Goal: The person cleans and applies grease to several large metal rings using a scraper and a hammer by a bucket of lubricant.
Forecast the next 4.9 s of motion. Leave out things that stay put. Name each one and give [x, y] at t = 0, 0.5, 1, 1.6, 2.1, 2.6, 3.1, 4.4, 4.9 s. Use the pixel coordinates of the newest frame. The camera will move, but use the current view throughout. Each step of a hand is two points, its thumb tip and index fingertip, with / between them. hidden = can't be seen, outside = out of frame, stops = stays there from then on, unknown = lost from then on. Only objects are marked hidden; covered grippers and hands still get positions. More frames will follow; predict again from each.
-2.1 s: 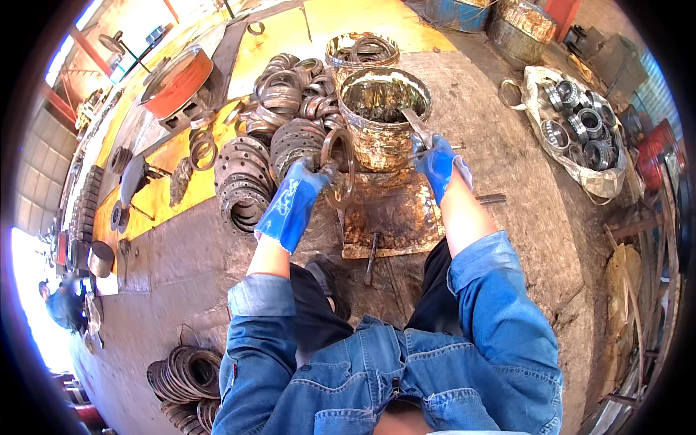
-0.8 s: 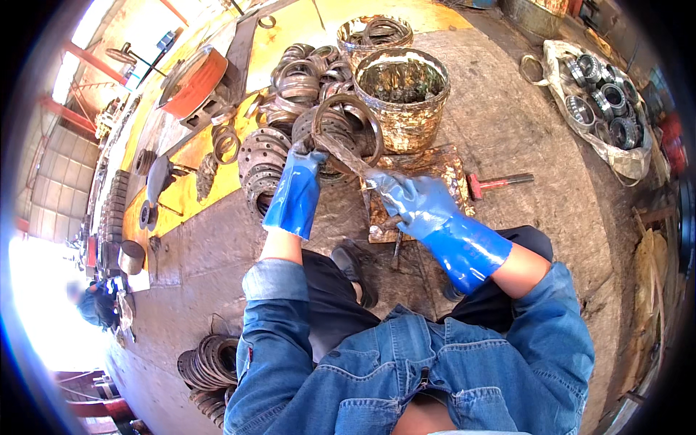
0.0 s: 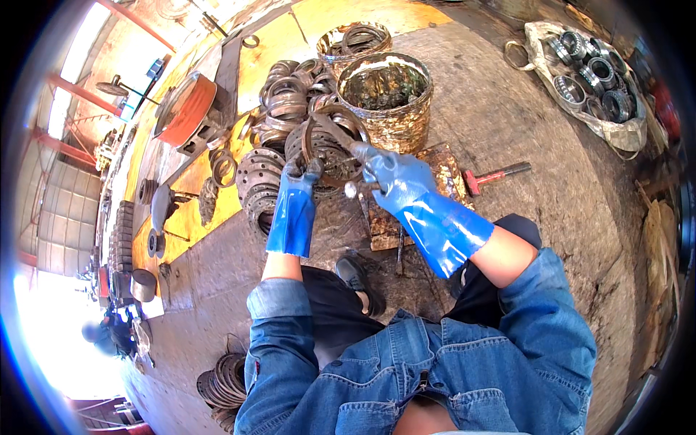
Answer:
flat metal scraper with T-handle: [346, 141] [350, 145] [389, 117] [429, 115] [388, 135] [388, 59] [363, 13] [346, 158] [325, 189]
thin metal ring: [335, 141] [334, 146] [321, 133] [314, 126] [358, 134] [377, 68] [361, 37] stops
left hand: [320, 161]/[317, 151] [318, 168]/[312, 154] [303, 156]/[299, 145] [296, 147]/[292, 139] [336, 155]/[329, 142] [348, 169]/[342, 164] [363, 183]/[353, 171] [280, 136]/[316, 112] [273, 144]/[299, 115]
right hand: [376, 187]/[361, 153] [367, 159]/[360, 147] [420, 113]/[416, 122] [455, 118]/[449, 121] [428, 131]/[421, 139] [402, 45]/[393, 49] [375, 7]/[374, 12] [389, 200]/[369, 168] [378, 228]/[352, 198]

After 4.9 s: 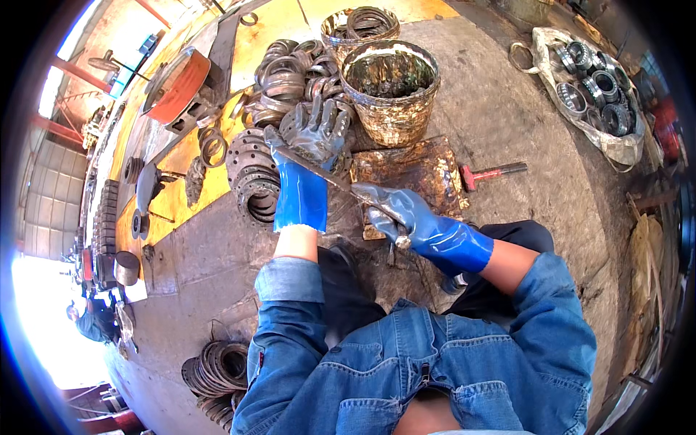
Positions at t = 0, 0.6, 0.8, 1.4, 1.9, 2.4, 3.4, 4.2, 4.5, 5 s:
flat metal scraper with T-handle: [329, 177] [398, 92] [434, 87] [492, 91] [440, 71] [412, 86] [403, 132] [310, 106] [352, 143] [368, 159]
left hand: [272, 126]/[302, 97] [317, 114]/[335, 116] [363, 148]/[367, 144] [385, 162]/[376, 161] [378, 171]/[372, 163] [373, 175]/[370, 165] [373, 185]/[367, 180] [344, 201]/[346, 203] [328, 212]/[333, 211] [306, 247]/[311, 248]
right hand: [382, 221]/[357, 189] [413, 104]/[408, 103] [446, 86]/[439, 86] [495, 71]/[493, 75] [436, 53]/[444, 57] [413, 69]/[418, 70] [418, 141]/[421, 132] [308, 98]/[328, 90] [372, 150]/[376, 146] [386, 171]/[386, 172]

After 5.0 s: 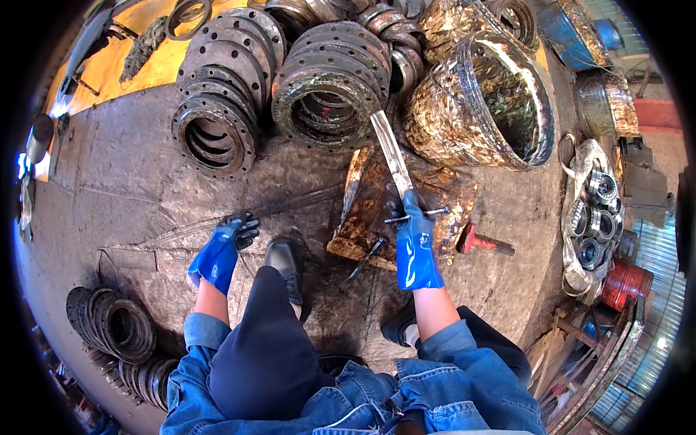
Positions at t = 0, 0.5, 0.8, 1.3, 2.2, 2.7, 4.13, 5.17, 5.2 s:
flat metal scraper with T-handle: [394, 158] [394, 141] [385, 130] [353, 102] [320, 108] [335, 101] [433, 172] [381, 157] [380, 158]
right hand: [408, 191]/[404, 187] [410, 176]/[405, 172] [405, 162]/[403, 157] [379, 122]/[378, 119] [318, 133]/[328, 134] [362, 107]/[368, 105] [471, 209]/[471, 189] [398, 170]/[398, 165] [396, 173]/[396, 167]

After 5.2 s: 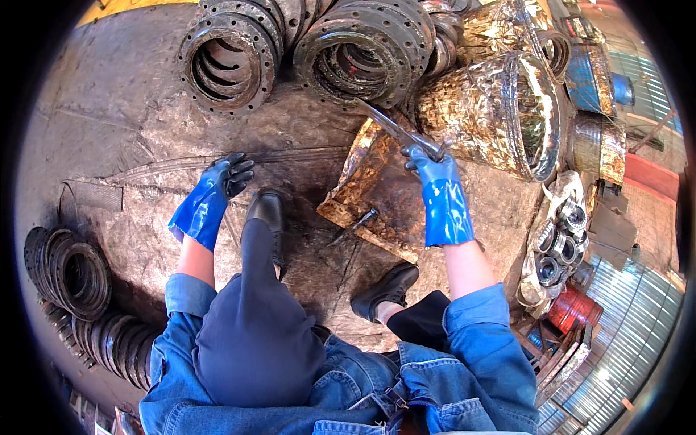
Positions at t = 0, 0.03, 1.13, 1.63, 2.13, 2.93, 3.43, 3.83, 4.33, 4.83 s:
flat metal scraper with T-handle: [397, 130] [396, 131] [382, 141] [419, 106] [516, 259] [398, 138] [392, 103] [383, 130] [341, 78] [384, 137]
left hand: [232, 155]/[242, 153] [231, 156]/[241, 154] [229, 159]/[242, 156] [236, 150]/[249, 148] [242, 144]/[256, 142] [224, 154]/[237, 151] [229, 154]/[243, 153] stops
right hand: [412, 147]/[411, 142] [408, 149]/[408, 143] [398, 160]/[393, 158] [455, 161]/[443, 157] [524, 253]/[517, 235] [398, 170]/[399, 168] [400, 140]/[402, 133] [385, 157]/[380, 150] [342, 122]/[343, 104] [384, 163]/[395, 141]

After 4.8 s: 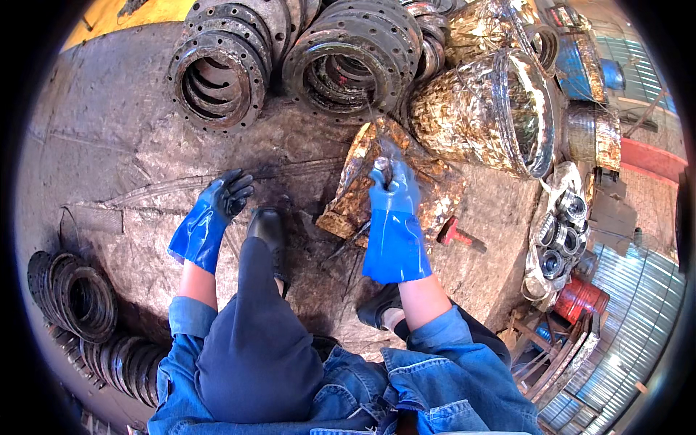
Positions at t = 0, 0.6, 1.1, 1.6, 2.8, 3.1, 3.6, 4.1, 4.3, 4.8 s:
flat metal scraper with T-handle: [378, 147] [337, 138] [306, 124] [327, 97] [548, 235] [499, 235] [467, 248] [462, 234] [467, 233] [472, 232]
greasy flange ring with bolt holes: [340, 76] [340, 76] [340, 76] [340, 76] [340, 76] [343, 77] [346, 85] [344, 106] [352, 110] [428, 177]
left hand: [226, 173]/[240, 169] [227, 173]/[240, 170] [225, 175]/[238, 173] [227, 175]/[237, 173] [336, 50]/[349, 25] [333, 50]/[340, 26] [342, 64]/[351, 38] [328, 123]/[326, 104] [343, 127]/[335, 106] [428, 187]/[425, 165]
right hand: [380, 173]/[389, 149] [327, 159]/[319, 155] [295, 146]/[287, 142] [313, 143]/[302, 135] [544, 259]/[536, 243] [494, 258]/[489, 242] [456, 252]/[458, 244] [448, 240]/[447, 238] [448, 237]/[448, 235] [450, 234]/[451, 232]

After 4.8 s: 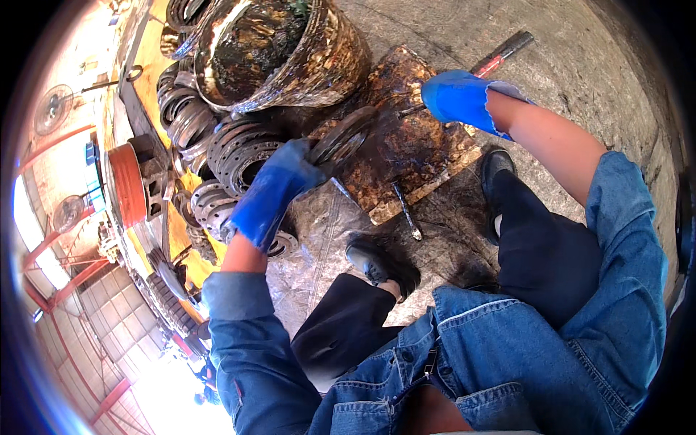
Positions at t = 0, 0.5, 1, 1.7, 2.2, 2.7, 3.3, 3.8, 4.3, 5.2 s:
flat metal scraper with T-handle: [413, 110] [415, 96] [460, 100] [441, 126] stops
greasy flange ring with bolt holes: [341, 141] [364, 111] [343, 110] stops
steel chisel: [406, 211] [406, 211] [410, 219] [397, 208] [320, 132] [327, 123] [329, 116] [332, 118] [351, 112] [359, 119]
red hammer with black grip: [493, 63] [493, 63] [493, 63] [493, 63] [494, 73] [506, 81] [511, 87] [510, 93] [343, 96] [345, 128]
left hand: [326, 170]/[317, 156] [350, 117]/[337, 97] [410, 195]/[401, 196] [391, 190]/[389, 187] [335, 130]/[331, 117] [350, 120]/[339, 110] [353, 128]/[345, 116] [356, 122]/[348, 110] [373, 105]/[366, 92] [377, 105]/[372, 92]
right hand: [444, 109]/[444, 105] [449, 97]/[452, 97] [478, 87]/[481, 88] [500, 89]/[501, 83] [495, 68]/[496, 66] [508, 84]/[505, 80] [505, 90]/[500, 78] [503, 91]/[506, 97] [342, 119]/[354, 101] [346, 143]/[373, 137]

